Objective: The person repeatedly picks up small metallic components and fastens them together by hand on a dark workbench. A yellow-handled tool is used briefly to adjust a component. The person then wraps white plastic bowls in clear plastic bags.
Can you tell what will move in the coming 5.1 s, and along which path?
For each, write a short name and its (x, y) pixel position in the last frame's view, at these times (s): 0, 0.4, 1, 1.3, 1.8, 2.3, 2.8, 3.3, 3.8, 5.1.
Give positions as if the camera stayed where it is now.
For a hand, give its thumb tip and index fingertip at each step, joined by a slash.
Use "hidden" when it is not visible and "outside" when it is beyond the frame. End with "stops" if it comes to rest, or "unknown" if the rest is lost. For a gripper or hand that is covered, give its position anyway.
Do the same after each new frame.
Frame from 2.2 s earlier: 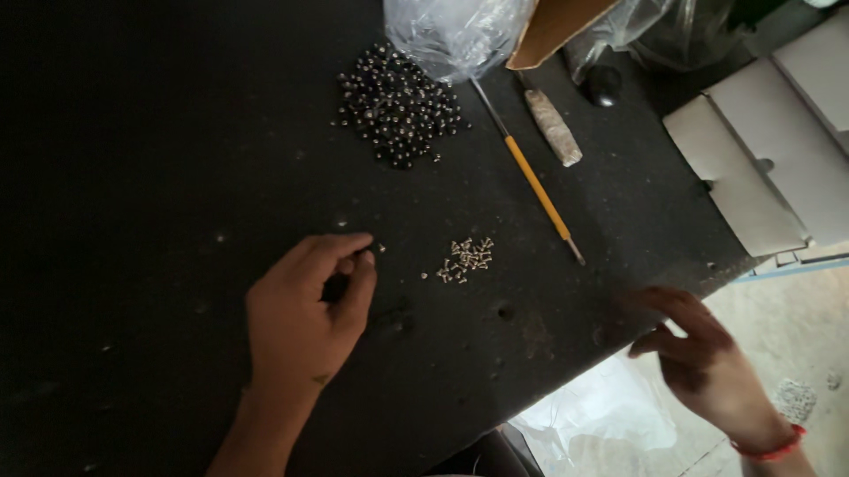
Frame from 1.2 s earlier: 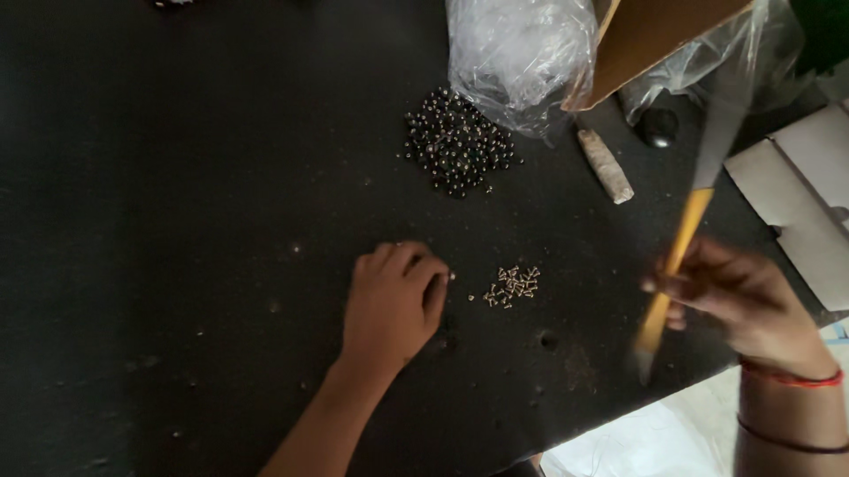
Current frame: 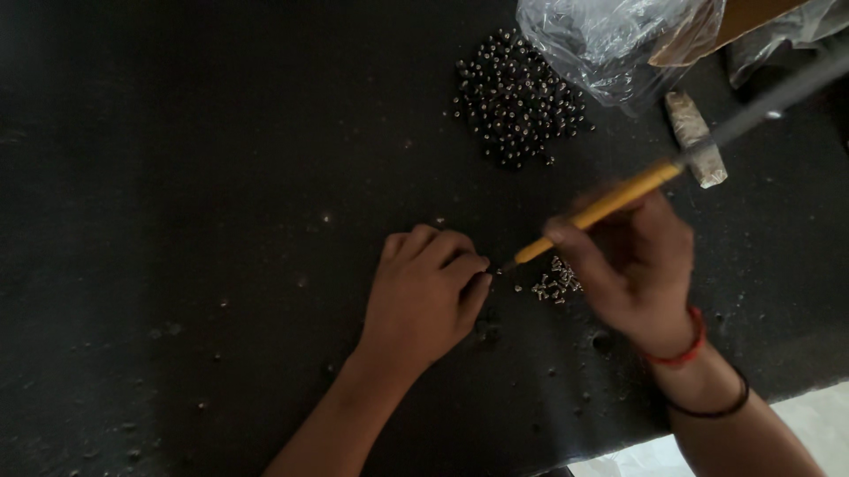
yellow-handled screwdriver: (600, 209) (592, 212) (583, 186) (591, 200) (586, 194) (622, 205) (597, 183) (588, 173) (595, 187) (745, 326)
left hand: (487, 275)/(482, 263) (489, 275)/(483, 265) (489, 276)/(480, 267) (489, 276)/(479, 268) (490, 275)/(480, 266) (489, 272)/(479, 264) (493, 275)/(485, 264) (495, 274)/(486, 265) (493, 276)/(484, 266) (482, 232)/(480, 222)
right hand: (561, 226)/(578, 201) (545, 239)/(559, 209) (537, 223)/(556, 198) (537, 237)/(541, 208) (539, 233)/(538, 214) (564, 237)/(553, 212) (542, 238)/(538, 209) (539, 239)/(537, 202) (536, 248)/(537, 214) (754, 392)/(756, 374)

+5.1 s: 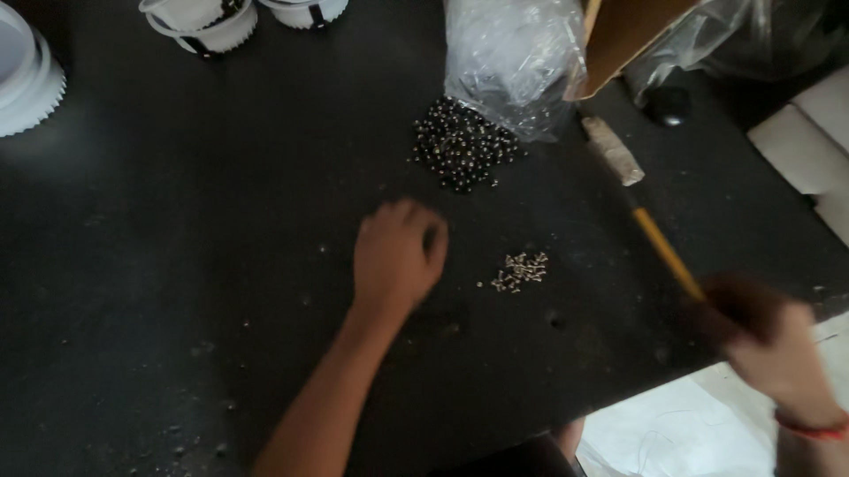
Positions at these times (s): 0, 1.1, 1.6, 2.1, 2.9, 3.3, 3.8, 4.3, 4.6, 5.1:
yellow-handled screwdriver: (669, 254) (575, 209) stops
small black and metal component: hidden hidden hidden hidden (417, 273) (431, 284) (444, 279) (454, 267) (451, 265) (445, 266)
left hand: (437, 229)/(434, 223) (327, 307)/(318, 298) (235, 428)/(228, 416) (227, 380)/(222, 361) (418, 281)/(416, 267) (433, 288)/(426, 275) (443, 286)/(440, 273) (451, 288)/(446, 273) (450, 283)/(448, 274) (439, 264)/(434, 247)
right hand: (691, 305)/(692, 291) (645, 244)/(633, 236) (629, 247)/(631, 244) (633, 252)/(631, 248) (493, 279)/(482, 264) (476, 278)/(472, 271) (462, 268)/(456, 255) (460, 268)/(457, 253) (459, 263)/(455, 248) (456, 274)/(453, 259)

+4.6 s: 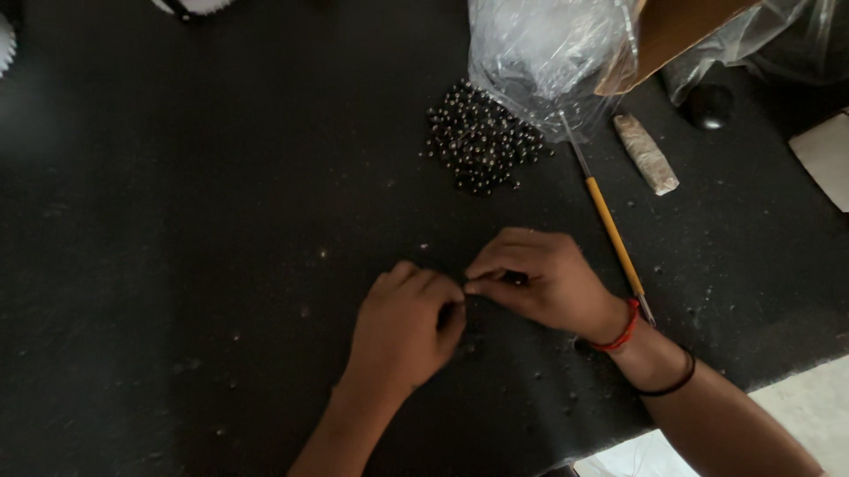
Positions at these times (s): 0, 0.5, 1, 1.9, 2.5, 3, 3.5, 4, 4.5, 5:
small black and metal component: (464, 289) (460, 292) (467, 289) (442, 268) (433, 270) (439, 272) (463, 288) (470, 284) hidden hidden
left hand: (462, 309)/(459, 297) (452, 290)/(448, 269) (459, 296)/(456, 292) (443, 283)/(446, 248) (440, 284)/(436, 256) (439, 283)/(438, 266) (452, 288)/(450, 274) (456, 295)/(461, 277) (409, 286)/(391, 242) (517, 266)/(523, 174)
right hand: (475, 289)/(472, 271) (472, 303)/(470, 286) (482, 298)/(473, 284) (520, 291)/(516, 282) (523, 276)/(506, 264) (522, 272)/(511, 258) (479, 301)/(476, 286) (486, 295)/(473, 278) (546, 181)/(544, 158) (525, 55)/(525, 40)

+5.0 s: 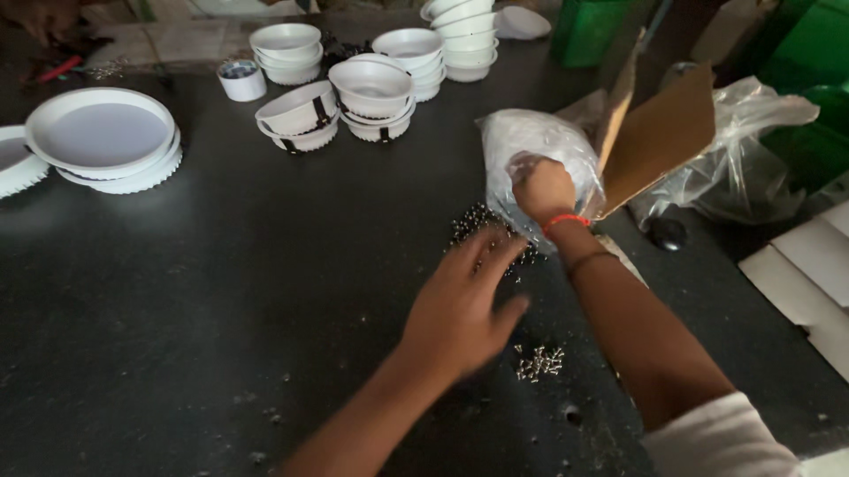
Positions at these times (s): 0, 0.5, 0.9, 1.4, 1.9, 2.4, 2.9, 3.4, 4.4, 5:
clear plastic bag: hidden (648, 198) (699, 329) (226, 388) (188, 444) (124, 423) (203, 443) (179, 410) (105, 436) (128, 416)
white plastic bowl with black clips: (100, 130) (100, 130) (100, 130) (100, 130) (100, 130) (100, 130) (100, 130) (100, 130) (100, 130) (22, 113)
white plastic bowl with black clips: (119, 175) (119, 175) (119, 175) (119, 175) (119, 175) (119, 175) (119, 175) (119, 175) (119, 175) (42, 167)
left hand: (518, 302)/(517, 238) (537, 203)/(565, 136) (500, 238)/(536, 191) (94, 474)/(110, 459) outside/(155, 396) (119, 462)/(66, 437) (174, 432)/(172, 449) outside (215, 357)/(209, 343) (217, 358)/(212, 342)
right hand: (514, 173)/(513, 163) (658, 204)/(639, 195) outside (302, 245)/(312, 245) (237, 302)/(236, 313) (242, 447)/(234, 447) outside/(156, 471) (211, 416)/(182, 365) (175, 161)/(201, 172) (151, 141)/(166, 151)

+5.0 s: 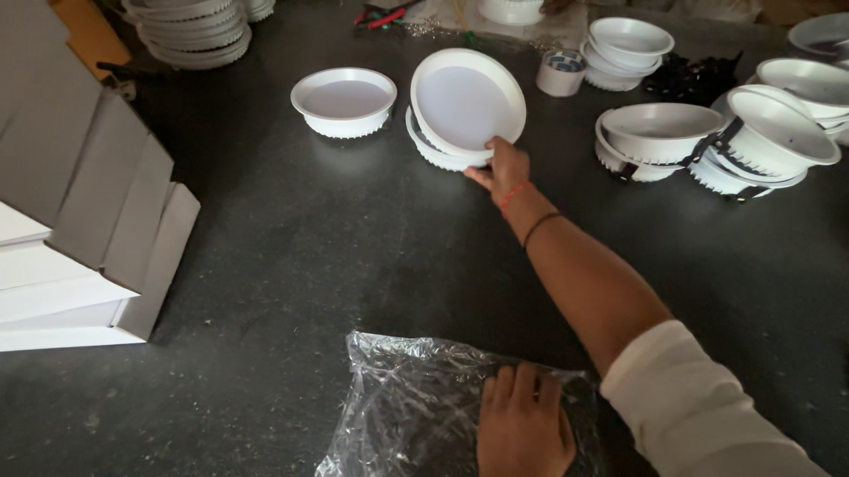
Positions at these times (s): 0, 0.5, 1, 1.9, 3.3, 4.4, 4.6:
clear plastic bag: (451, 417) (461, 476) outside outside outside outside outside
white plastic bowl with black clips: (467, 102) (613, 242) (748, 364) outside outside outside outside
white plastic bowl with black clips: (444, 150) (551, 290) (658, 385) (718, 364) stops
left hand: (554, 407)/(549, 386) (551, 403)/(548, 390) (555, 409)/(528, 342) (561, 441)/(551, 424) outside outside outside
right hand: (490, 140)/(487, 150) (644, 283)/(624, 278) (770, 387)/(745, 390) outside outside/(621, 472) outside outside

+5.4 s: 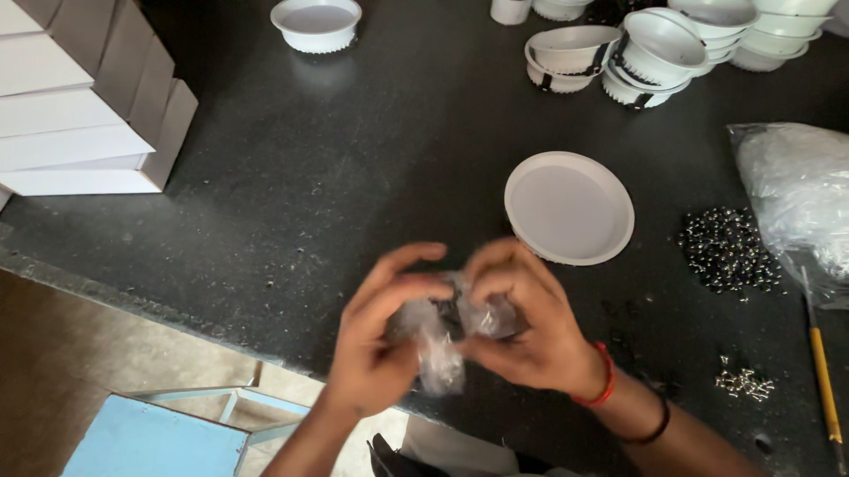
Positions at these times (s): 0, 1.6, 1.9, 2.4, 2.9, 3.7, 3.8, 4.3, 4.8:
clear plastic bag: (444, 325) hidden hidden hidden (233, 225) stops
clear plastic bag: hidden hidden (826, 268) outside (580, 335) (392, 280) (393, 277) (403, 286) (405, 268)
white plastic bowl with black clips: (444, 318) hidden hidden hidden (235, 223) stops
white plastic bowl with black clips: (569, 208) (569, 208) (569, 208) (569, 208) (569, 208) (561, 208) (571, 207) (557, 333) (507, 355)
left hand: (426, 327)/(454, 288) (685, 290)/(714, 240) (833, 249)/outside outside (518, 318)/(501, 255) (460, 304)/(455, 293) (453, 284)/(447, 287) (478, 260)/(471, 261) (523, 270)/(519, 247)
right hand: (466, 333)/(474, 300) (775, 232)/(774, 236) (809, 267)/(805, 260) outside (695, 346)/(692, 310) (586, 254)/(582, 233) (617, 231)/(613, 212) (641, 315)/(605, 303) (565, 315)/(538, 316)

